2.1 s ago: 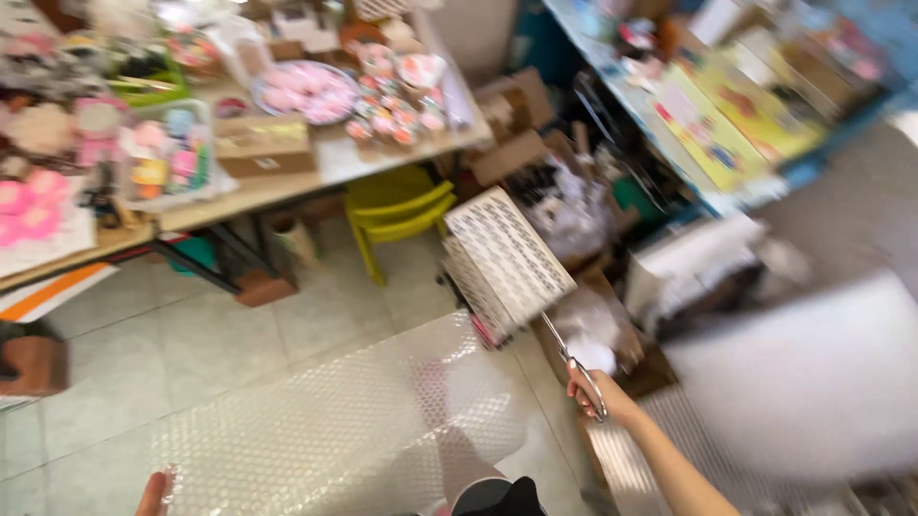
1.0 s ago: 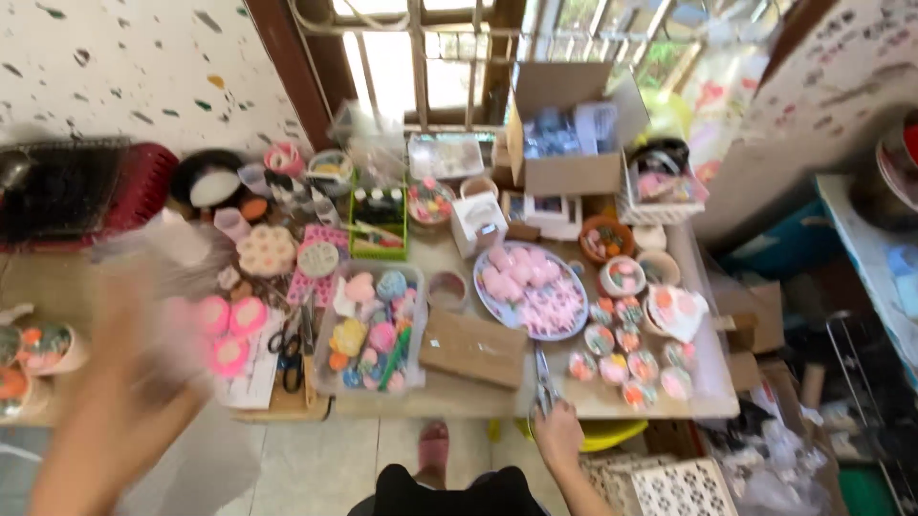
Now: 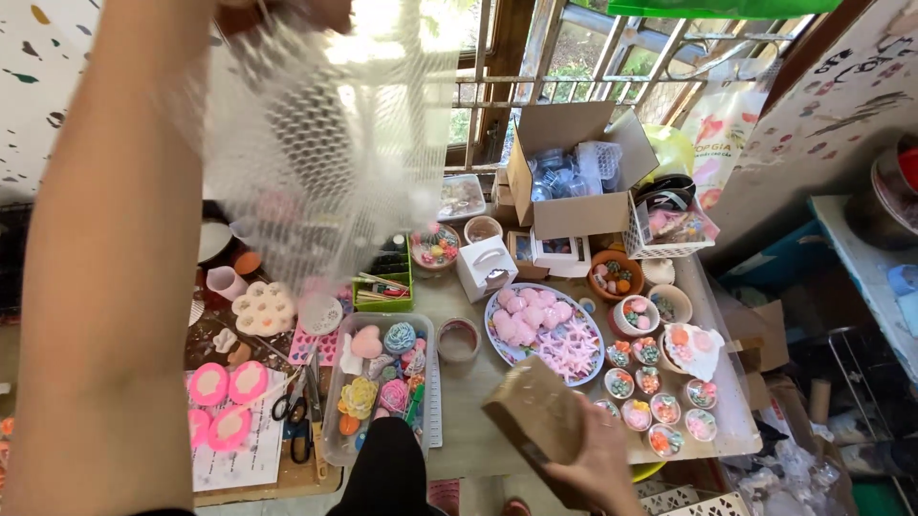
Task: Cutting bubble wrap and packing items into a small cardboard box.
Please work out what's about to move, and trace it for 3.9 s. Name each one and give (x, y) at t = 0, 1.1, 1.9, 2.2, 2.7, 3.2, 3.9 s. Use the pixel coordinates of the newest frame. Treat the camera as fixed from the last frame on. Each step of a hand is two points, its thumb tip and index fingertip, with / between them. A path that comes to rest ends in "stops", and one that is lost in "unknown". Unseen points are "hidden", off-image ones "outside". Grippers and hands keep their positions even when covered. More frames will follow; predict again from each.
clear bubble wrap sheet: hidden (405, 380) (406, 384) (427, 381) (428, 373) (440, 374) (419, 372)
small taped brown cardboard box: (542, 419) (419, 372) (408, 383) (422, 395) (436, 395) (433, 388) (423, 395)
right hand: (545, 464)/(581, 389) (443, 414)/(442, 346) (426, 421)/(427, 350) (458, 384)/(445, 356) (455, 452)/(485, 399) (546, 390)/(541, 389) (442, 381)/(442, 357)

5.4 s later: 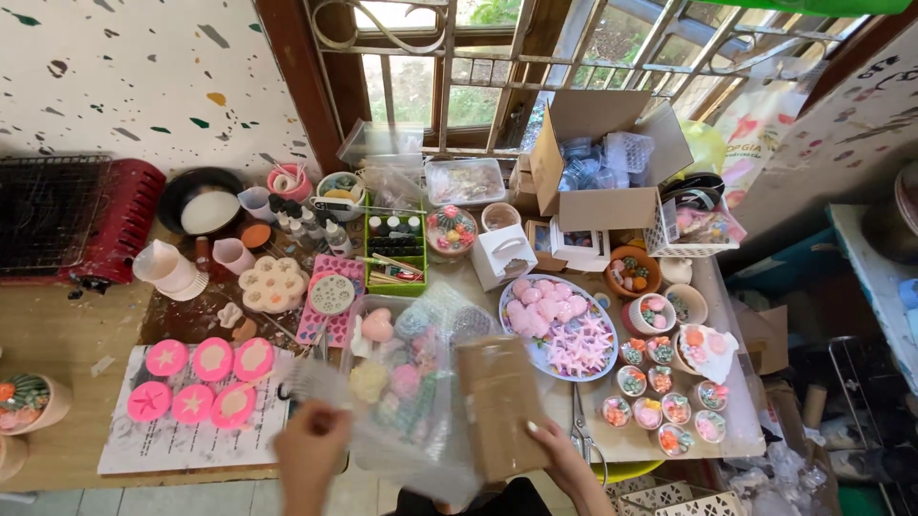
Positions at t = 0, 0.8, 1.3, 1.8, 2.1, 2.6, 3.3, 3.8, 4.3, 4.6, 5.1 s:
clear bubble wrap sheet: (402, 394) (334, 187) (412, 337) (421, 345) (483, 371) (351, 272) stops
small taped brown cardboard box: (502, 406) (532, 430) (548, 408) (594, 337) (588, 336) (556, 327) (555, 318) stops
roll of clear packing tape: (468, 327) (468, 327) (468, 327) (468, 327) (470, 328) (473, 330) (491, 354) (554, 464) outside outside outside
left hand: (349, 418)/(337, 415) (276, 160)/(327, 106) (334, 418)/(342, 400) (381, 438)/(374, 426) (493, 367)/(497, 349) (467, 347)/(463, 323) (488, 388)/(480, 377) (545, 509)/(537, 489) outside outside outside
right hand: (527, 425)/(516, 414) (533, 436)/(564, 435) (561, 433)/(559, 420) (598, 356)/(594, 362) (592, 356)/(590, 358) (563, 349)/(562, 346) (568, 353)/(575, 339) (599, 489)/(599, 464) outside outside outside

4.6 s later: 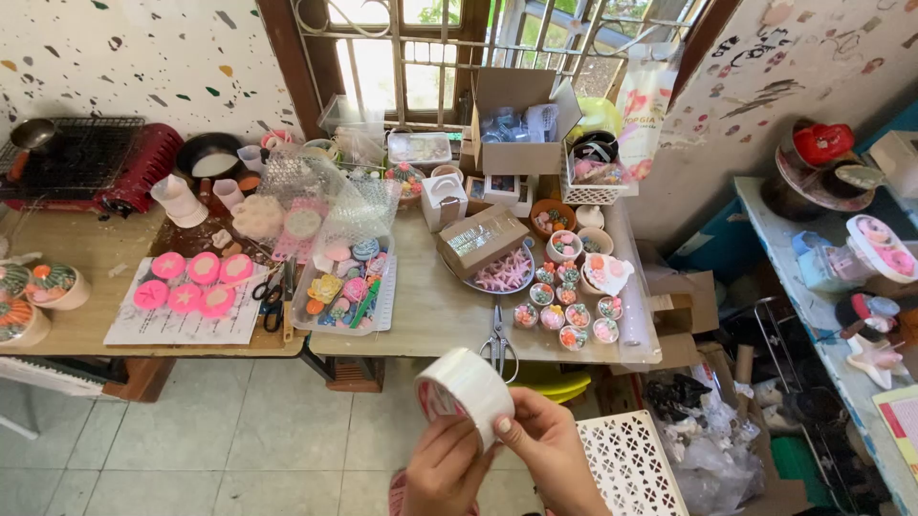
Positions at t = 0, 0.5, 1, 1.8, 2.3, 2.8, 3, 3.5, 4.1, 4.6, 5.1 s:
silver metal scissors: (498, 337) (498, 337) (498, 337) (498, 337) (498, 337) (498, 337) (498, 337) (498, 337) (510, 340) (467, 392) (451, 386)
roll of clear packing tape: (465, 398) (474, 400) (453, 386) (433, 370) (415, 407) (416, 419) (406, 425) (412, 414) (407, 404) (412, 410) (412, 414)
left hand: (494, 452)/(479, 429) (470, 448)/(453, 419) (487, 451)/(460, 437) (460, 429)/(439, 411) (424, 422)/(418, 410) (419, 428)/(415, 419) (414, 414)/(407, 422) (416, 404)/(408, 415) (412, 397)/(414, 388) (414, 400)/(418, 392) (414, 400)/(419, 396)
right hand: (505, 408)/(498, 392) (510, 406)/(505, 383) (506, 402)/(515, 397) (475, 381)/(477, 366) (447, 381)/(444, 371) (434, 380)/(433, 377) (422, 362)/(419, 357) (421, 334)/(422, 319) (507, 372)/(527, 361) (470, 412)/(480, 401) (456, 405)/(468, 396)

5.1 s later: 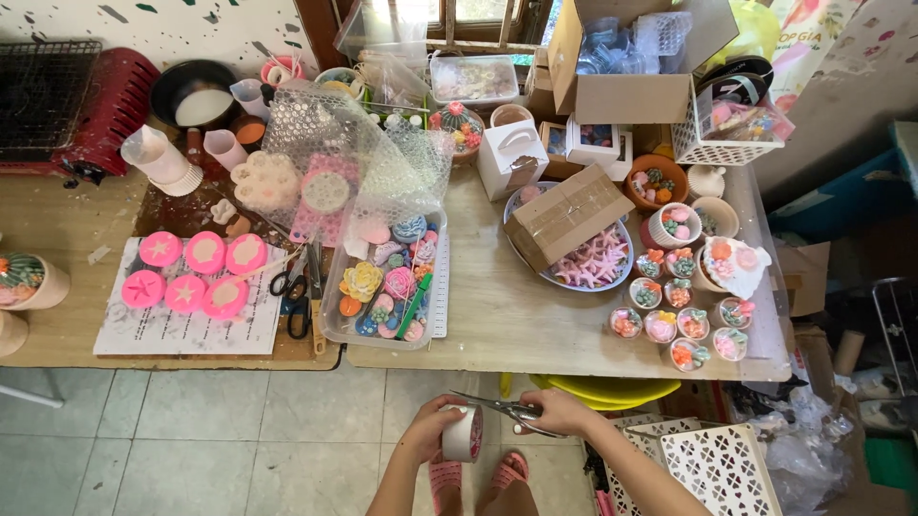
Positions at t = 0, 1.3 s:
silver metal scissors: (511, 410) (528, 387)
roll of clear packing tape: (460, 433) (489, 460)
left hand: (462, 412)/(465, 404) (498, 448)/(472, 417)
right hand: (516, 432)/(526, 414) (513, 406)/(527, 396)

